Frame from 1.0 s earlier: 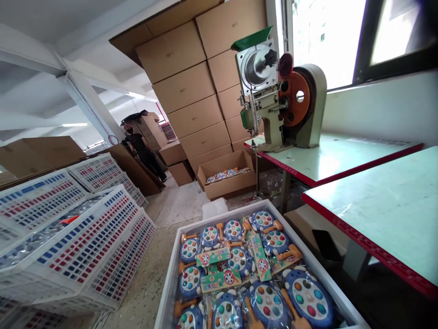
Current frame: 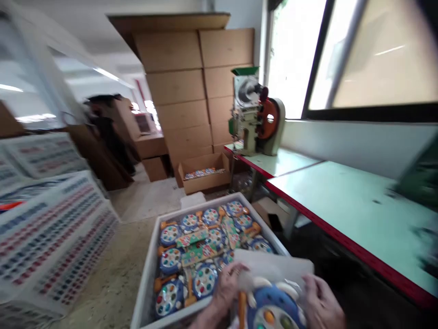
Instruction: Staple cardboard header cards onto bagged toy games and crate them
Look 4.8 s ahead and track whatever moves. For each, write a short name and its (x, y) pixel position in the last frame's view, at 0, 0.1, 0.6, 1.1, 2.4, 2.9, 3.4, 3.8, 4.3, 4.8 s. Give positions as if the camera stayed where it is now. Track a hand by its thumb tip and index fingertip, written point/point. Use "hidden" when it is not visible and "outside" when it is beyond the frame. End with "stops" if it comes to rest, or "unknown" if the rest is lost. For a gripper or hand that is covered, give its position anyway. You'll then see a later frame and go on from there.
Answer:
bagged blue toy game with orange hammer: (270, 311) (277, 326) (301, 327) (306, 328) outside outside outside outside outside outside
folding cardboard header card: (274, 269) (273, 269) (295, 257) (304, 256) (310, 271) (311, 269) (334, 281) outside outside outside
left hand: (243, 265)/(249, 271) (248, 264)/(251, 267) (270, 259)/(269, 238) (275, 250)/(270, 248) (280, 253)/(278, 255) (282, 258)/(283, 252) (301, 263)/(295, 256) (424, 258)/(402, 249) outside outside
right hand: (310, 277)/(304, 282) (314, 277)/(307, 282) (343, 284)/(335, 289) (353, 291)/(351, 299) (375, 312)/(364, 308) (367, 308)/(360, 301) outside outside unknown

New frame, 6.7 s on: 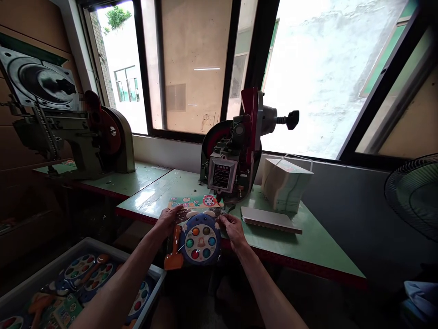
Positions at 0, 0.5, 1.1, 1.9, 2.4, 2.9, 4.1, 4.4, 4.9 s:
bagged blue toy game with orange hammer: (199, 242) outside outside hidden hidden hidden hidden hidden hidden
folding cardboard header card: (195, 203) (172, 259) (99, 314) outside hidden hidden hidden hidden hidden
folding cardboard header card: (270, 218) (270, 218) (270, 218) (270, 218) (270, 218) (270, 218) (261, 220) (263, 233) (260, 303)
left hand: (185, 205)/(183, 209) (164, 262)/(168, 271) outside unknown
right hand: (218, 214)/(217, 219) (202, 265)/(213, 276) (133, 326)/outside outside unknown

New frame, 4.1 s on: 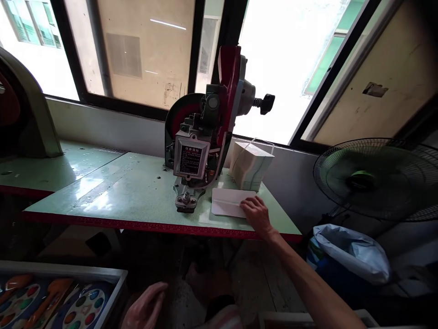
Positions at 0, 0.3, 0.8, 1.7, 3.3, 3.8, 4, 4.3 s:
folding cardboard header card: (232, 203) (237, 218) (231, 281) (244, 280) hidden hidden hidden (243, 284)
right hand: (244, 207)/(238, 209) (257, 216)/(249, 214) outside outside outside outside outside outside

